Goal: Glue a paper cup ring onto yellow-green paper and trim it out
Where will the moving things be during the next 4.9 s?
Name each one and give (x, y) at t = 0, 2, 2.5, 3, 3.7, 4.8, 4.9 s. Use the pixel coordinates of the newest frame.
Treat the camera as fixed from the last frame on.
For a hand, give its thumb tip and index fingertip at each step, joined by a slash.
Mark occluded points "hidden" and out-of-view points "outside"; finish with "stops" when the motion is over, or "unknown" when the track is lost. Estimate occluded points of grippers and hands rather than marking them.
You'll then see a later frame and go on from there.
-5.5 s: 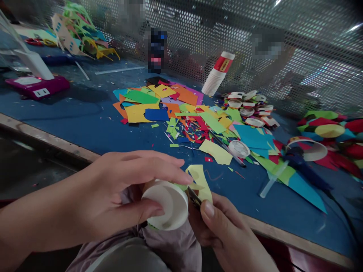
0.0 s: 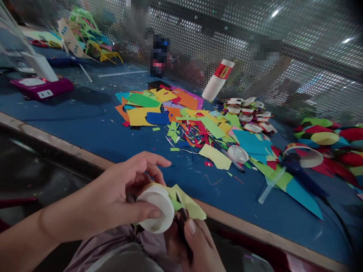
white paper cup ring: (156, 208) (165, 203) (192, 185) (195, 174) (195, 167) (191, 172) (191, 173)
yellow-green paper sheet: (187, 202) (190, 195) (204, 168) (177, 194) (181, 186) (184, 196) (183, 197)
dark scissors: (182, 221) hidden hidden hidden (220, 174) (215, 179) (215, 180)
left hand: (160, 209)/(167, 169) (178, 208)/(188, 154) (208, 192)/(215, 141) (208, 181)/(217, 138) (209, 172)/(216, 132) (207, 177)/(216, 139) (207, 179)/(216, 139)

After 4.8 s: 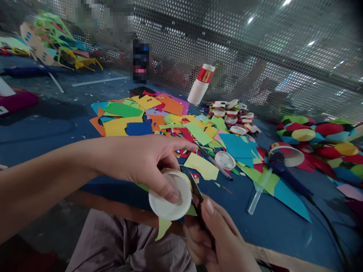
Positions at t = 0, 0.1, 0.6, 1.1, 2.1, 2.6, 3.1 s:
white paper cup ring: (171, 194) (171, 195) (172, 200) (172, 200) (141, 167) (131, 183) (133, 189)
yellow-green paper sheet: (163, 224) (163, 225) (162, 229) (162, 228) (167, 206) (204, 178) (200, 191)
dark scissors: (197, 200) (197, 200) (198, 202) (196, 197) (227, 184) stops
left hand: (185, 204)/(198, 150) (185, 206)/(199, 150) (183, 209)/(201, 150) (182, 205)/(201, 150) (139, 165)/(137, 162) (128, 194)/(131, 155) (124, 164)/(137, 159)
right hand: (198, 193)/(188, 204) (198, 193)/(185, 199) (199, 193)/(193, 217) (198, 193)/(198, 217) (212, 188)/(215, 163) (185, 220)/(180, 192) (242, 192)/(233, 168)

